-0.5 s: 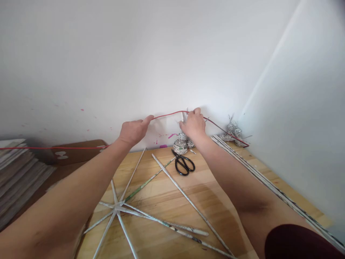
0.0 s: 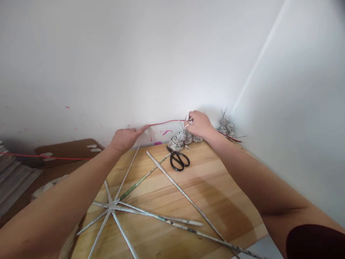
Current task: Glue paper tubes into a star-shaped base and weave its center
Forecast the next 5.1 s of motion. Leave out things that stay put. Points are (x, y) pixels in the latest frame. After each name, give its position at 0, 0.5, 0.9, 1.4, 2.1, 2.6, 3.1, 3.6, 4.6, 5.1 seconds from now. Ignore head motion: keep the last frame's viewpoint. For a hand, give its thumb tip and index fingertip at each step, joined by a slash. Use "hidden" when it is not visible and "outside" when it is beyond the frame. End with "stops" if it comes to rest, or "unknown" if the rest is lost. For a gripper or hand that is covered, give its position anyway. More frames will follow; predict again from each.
red cable: (162, 123) (151, 146) (153, 146) (155, 145) (159, 144) (150, 146) (149, 146) (156, 145) (127, 150) (127, 150)
left hand: (133, 135)/(147, 126) (139, 149)/(142, 149) (144, 149)/(142, 150) (146, 149)/(143, 150) (152, 147)/(155, 146) (201, 133)/(200, 123) (197, 135)/(203, 130) (149, 145)/(154, 144) (88, 217)/(99, 210) outside/(13, 224)
right hand: (187, 122)/(186, 122) (186, 118)/(188, 118) (186, 120)/(188, 118) (206, 110)/(200, 117) (201, 120)/(198, 119) (202, 120)/(200, 120) (202, 127)/(200, 127) (201, 132)/(199, 134) (191, 139)/(191, 134) unknown

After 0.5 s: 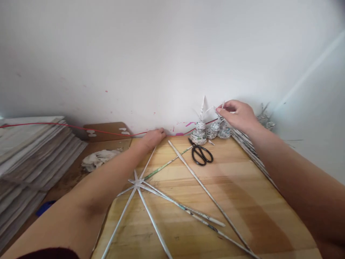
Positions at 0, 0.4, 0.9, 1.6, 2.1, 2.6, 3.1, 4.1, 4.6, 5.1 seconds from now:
red cable: (172, 135) (173, 136) (176, 135) (181, 135) (172, 135) (170, 135) (177, 136) (150, 136) stops
left hand: (162, 137)/(164, 138) (166, 138)/(164, 138) (168, 138)/(165, 139) (175, 137)/(177, 136) (231, 129)/(230, 117) (226, 130)/(234, 125) (173, 134)/(177, 134) (121, 189)/(128, 185) (55, 188)/(72, 180) (78, 168)/(80, 167)
right hand: (217, 110)/(218, 110) (217, 111)/(218, 110) (246, 101)/(235, 110) (233, 114)/(230, 113) (235, 113)/(231, 113) (231, 122)/(228, 122) (230, 128)/(226, 130) (219, 134)/(219, 129) unknown

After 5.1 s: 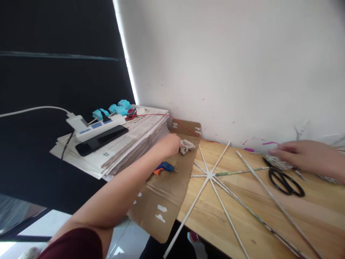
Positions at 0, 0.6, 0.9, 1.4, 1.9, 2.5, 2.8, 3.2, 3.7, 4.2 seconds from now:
red cable: (213, 141) (199, 124) (200, 127) (201, 138) (200, 138) (202, 138) (203, 137) (210, 135) stops
woven paper gourd: hidden (307, 167) (307, 167) (307, 167) (307, 167) (307, 167) (307, 167) (307, 167) (307, 167) (297, 168)
woven paper gourd: (327, 171) (327, 171) (327, 171) (327, 171) (327, 171) (327, 171) (327, 171) (327, 171) (327, 171) outside
left hand: (180, 146)/(177, 146) (189, 125)/(193, 120) (190, 128)/(191, 127) (183, 126)/(182, 124) (179, 125)/(178, 120) (175, 119)/(170, 115) (183, 114)/(181, 112) (216, 163)/(214, 164) (252, 210)/(251, 213) (337, 202)/(341, 203)
right hand: (256, 149)/(264, 153) (202, 134)/(203, 134) (205, 132)/(204, 130) (202, 138)/(200, 137) (198, 140)/(197, 137) (198, 140)/(197, 136) (206, 136)/(205, 136) (237, 168)/(241, 174) outside outside

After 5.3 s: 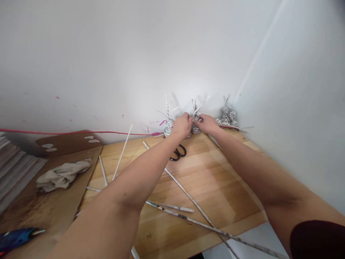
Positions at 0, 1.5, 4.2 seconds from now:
red cable: (135, 134) (138, 137) (143, 138)
small woven paper gourd: (226, 120) (226, 120) (195, 145)
left hand: (192, 117)/(189, 118) (188, 125)/(185, 115) (198, 146)/(202, 145)
right hand: (194, 121)/(197, 121) (233, 127)/(234, 125) (222, 119)/(224, 120)

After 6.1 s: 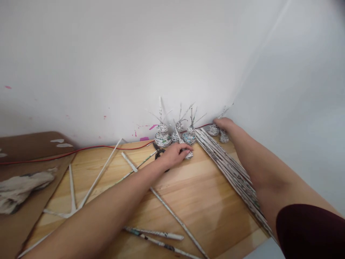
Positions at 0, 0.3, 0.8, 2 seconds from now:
small woven paper gourd: (224, 136) (224, 136) (223, 125) (225, 126)

